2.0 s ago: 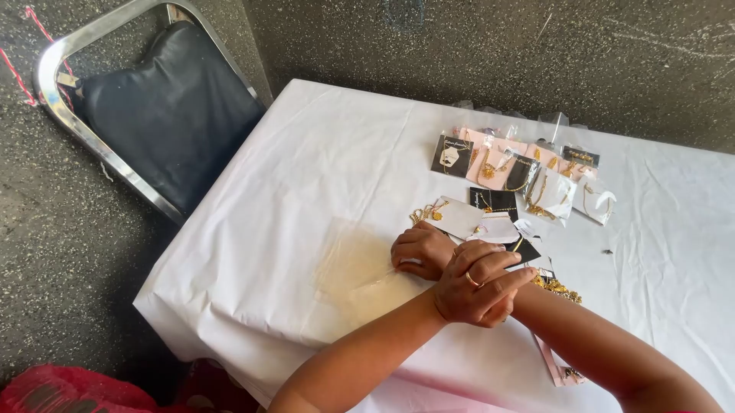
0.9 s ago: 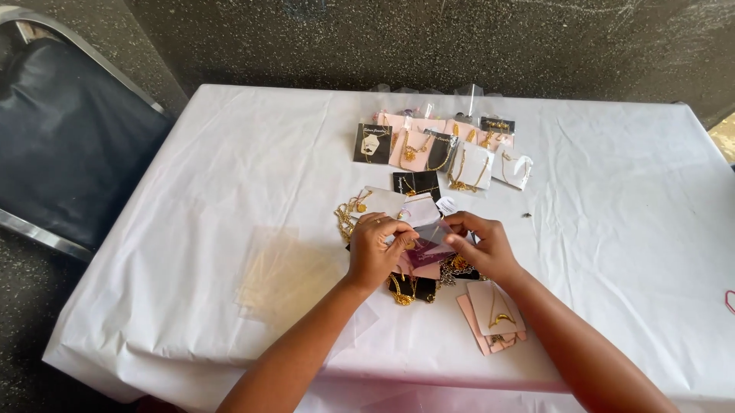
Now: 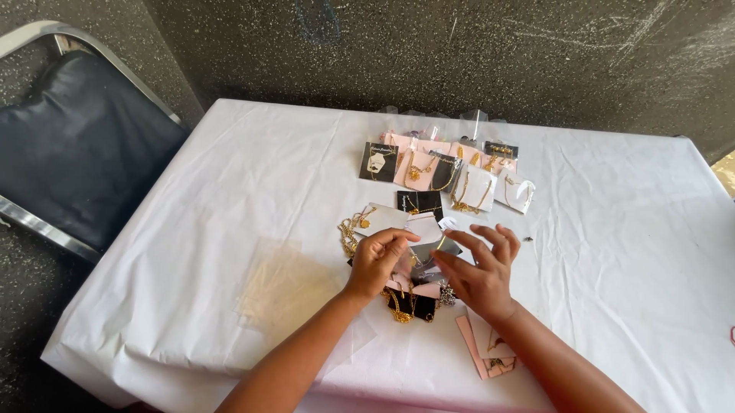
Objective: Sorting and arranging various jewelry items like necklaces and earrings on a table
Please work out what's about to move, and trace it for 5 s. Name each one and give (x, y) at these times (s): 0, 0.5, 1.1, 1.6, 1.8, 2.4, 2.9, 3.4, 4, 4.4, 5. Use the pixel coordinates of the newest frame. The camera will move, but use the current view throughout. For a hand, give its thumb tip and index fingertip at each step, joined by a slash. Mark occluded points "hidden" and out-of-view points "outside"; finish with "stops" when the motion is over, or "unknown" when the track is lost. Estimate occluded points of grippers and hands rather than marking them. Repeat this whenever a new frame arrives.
clear plastic sleeve: (425, 258) (431, 263) (430, 249) (428, 258) (431, 262) (423, 257) (420, 250) (419, 247) (422, 248) (407, 228) (397, 214)
left hand: (407, 240)/(419, 239) (428, 258)/(422, 258) (413, 242)/(413, 244) (414, 243)/(432, 240) (424, 256)/(443, 252) (411, 248)/(393, 198) (410, 245)/(402, 199) (409, 245)/(410, 212) (412, 246)/(420, 226) (389, 223)/(397, 214) (367, 211)/(378, 204)
right hand: (436, 262)/(436, 255) (448, 258)/(444, 255) (443, 258)/(465, 224) (433, 268)/(430, 253) (433, 267)/(424, 258) (430, 277)/(412, 254) (419, 283)/(411, 254) (418, 281)/(415, 240) (425, 273)/(422, 232) (452, 253)/(442, 235) (432, 262)/(434, 255)

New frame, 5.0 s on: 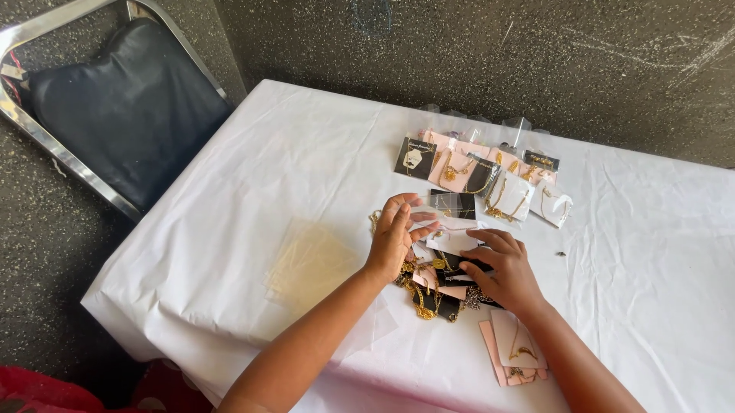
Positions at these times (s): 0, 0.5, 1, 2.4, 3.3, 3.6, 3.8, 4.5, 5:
black card with gold chain and round pendant: (459, 263) (458, 266) (483, 258) (471, 221) (463, 224) (464, 225) (463, 227) (457, 225) (454, 219)
left hand: (405, 203)/(415, 198) (402, 203)/(412, 196) (393, 200)/(404, 195) (409, 207)/(435, 202) (409, 208)/(434, 200) (406, 208)/(431, 199) stops
right hand: (462, 263)/(464, 257) (458, 277)/(462, 269) (509, 236)/(499, 251) (495, 225)/(489, 216) (491, 226)/(469, 221) (507, 223)/(481, 225) (499, 225)/(476, 226) (494, 226)/(465, 222) (473, 216)/(469, 223)

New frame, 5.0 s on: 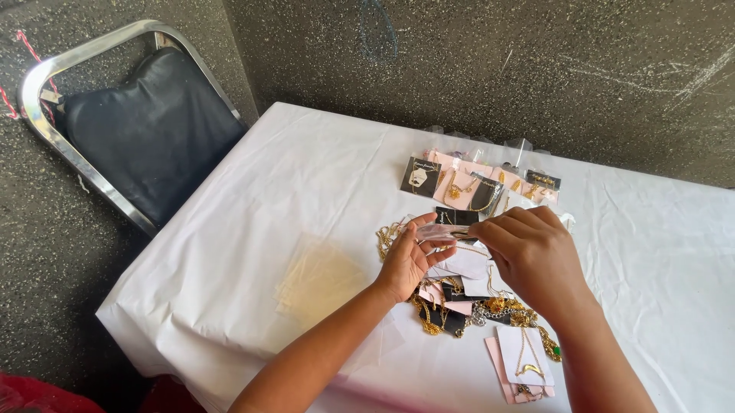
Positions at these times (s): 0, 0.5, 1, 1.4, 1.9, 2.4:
black card with gold chain and round pendant: (463, 234) (468, 240) (468, 235) (467, 234) (459, 234) (444, 237)
right hand: (480, 232)/(476, 239) (483, 234)/(483, 243) (488, 234)/(489, 234) (486, 232)/(484, 232) (482, 236)/(476, 236) (466, 249)/(454, 246)

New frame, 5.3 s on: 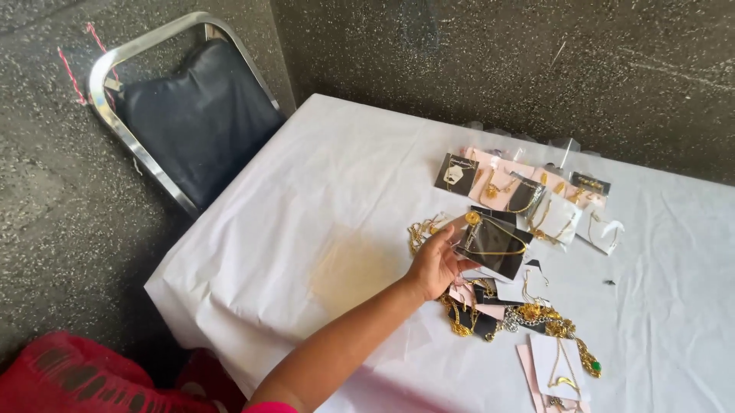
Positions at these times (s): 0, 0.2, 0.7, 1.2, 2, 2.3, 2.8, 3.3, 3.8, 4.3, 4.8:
clear plastic sleeve: (488, 242) (490, 228) (489, 235) (501, 263) (489, 274) (490, 263) (613, 242) (597, 245) (591, 240) (596, 244) (596, 244)
black card with gold chain and round pendant: (493, 243) (495, 227) (499, 231) (505, 257) (489, 274) (490, 263) (613, 242) (597, 245) (591, 240) (596, 244) (596, 244)
left hand: (452, 227)/(469, 219) (460, 232)/(466, 212) (481, 260)/(474, 229) (487, 267)/(501, 263) (481, 262)/(494, 257) (481, 253)/(494, 247) (472, 250)/(483, 229) (466, 245)/(478, 229) (482, 276)/(487, 268) (489, 324)/(501, 324) (489, 320)/(501, 316)
right hand: (677, 179)/(678, 150) (644, 196)/(644, 168) (519, 245)/(528, 215) (523, 256)/(533, 237) (507, 264)/(514, 258) (492, 275)/(515, 230) (628, 251)/(649, 237) (601, 253)/(631, 244) (584, 237)/(594, 223) (381, 299)/(381, 277) (382, 292)/(385, 291)

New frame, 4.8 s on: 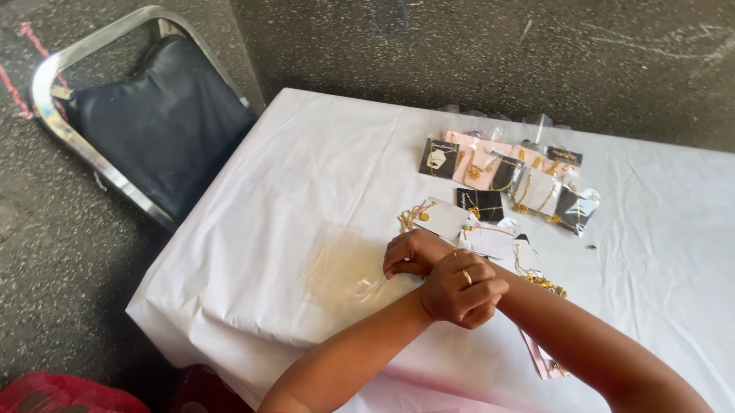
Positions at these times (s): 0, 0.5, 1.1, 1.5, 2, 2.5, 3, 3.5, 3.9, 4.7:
clear plastic sleeve: (367, 287) (428, 222) (472, 229) (421, 186) (429, 177) (395, 171) (384, 147) (461, 210) (488, 228) (494, 230)
left hand: (494, 292)/(505, 286) (488, 281)/(501, 274) (468, 228)/(445, 198) (400, 181)/(385, 172) (412, 172)/(401, 163) (381, 160)/(366, 154) (355, 157)/(348, 155) (448, 195)/(444, 192) (480, 216)/(478, 215) (482, 225)/(477, 225)
right hand: (382, 279)/(385, 278) (445, 211)/(443, 214) (502, 236)/(505, 226) (492, 245)/(497, 229) (437, 314)/(426, 273) (429, 327)/(416, 300) (428, 329)/(419, 304) (441, 312)/(432, 303) (504, 230)/(521, 210) (513, 227)/(516, 227)

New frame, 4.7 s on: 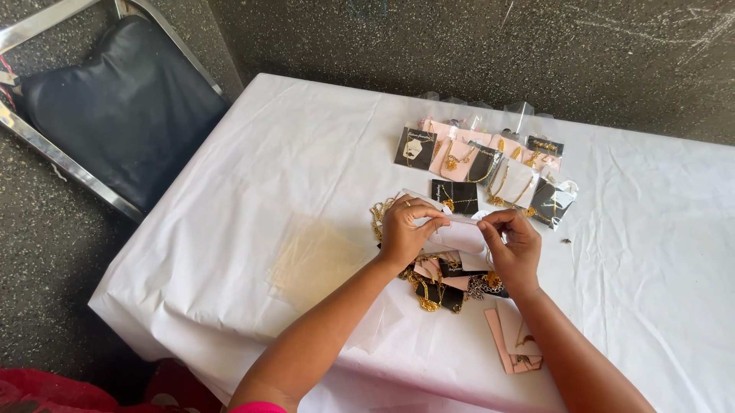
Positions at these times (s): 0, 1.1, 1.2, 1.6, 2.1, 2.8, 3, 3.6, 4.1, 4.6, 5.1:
clear plastic sleeve: (462, 225) (458, 209) (459, 209) (461, 204) (476, 217) (459, 202) (456, 205) (447, 203) (445, 202) (447, 224) (444, 232)
black card with thin gold chain and small pendant: (455, 196) (455, 196) (455, 196) (455, 196) (455, 196) (455, 196) (455, 196) (493, 191) (513, 190) (517, 190) (467, 206)
left hand: (450, 220)/(445, 219) (435, 211)/(435, 173) (433, 213)/(440, 178) (454, 220)/(458, 189) (459, 225)/(470, 202) (435, 202)/(442, 184) (433, 202)/(439, 184) (426, 199)/(431, 180) (422, 198)/(427, 180) (429, 213)/(443, 209) (443, 214)/(447, 220)
right hand: (481, 221)/(485, 222) (464, 236)/(470, 201) (461, 236)/(465, 202) (470, 233)/(458, 211) (469, 229)/(469, 225) (504, 205)/(502, 192) (483, 205)/(485, 190) (512, 206)/(513, 198) (523, 207)/(525, 203) (522, 209)/(525, 204) (486, 223)/(512, 204)

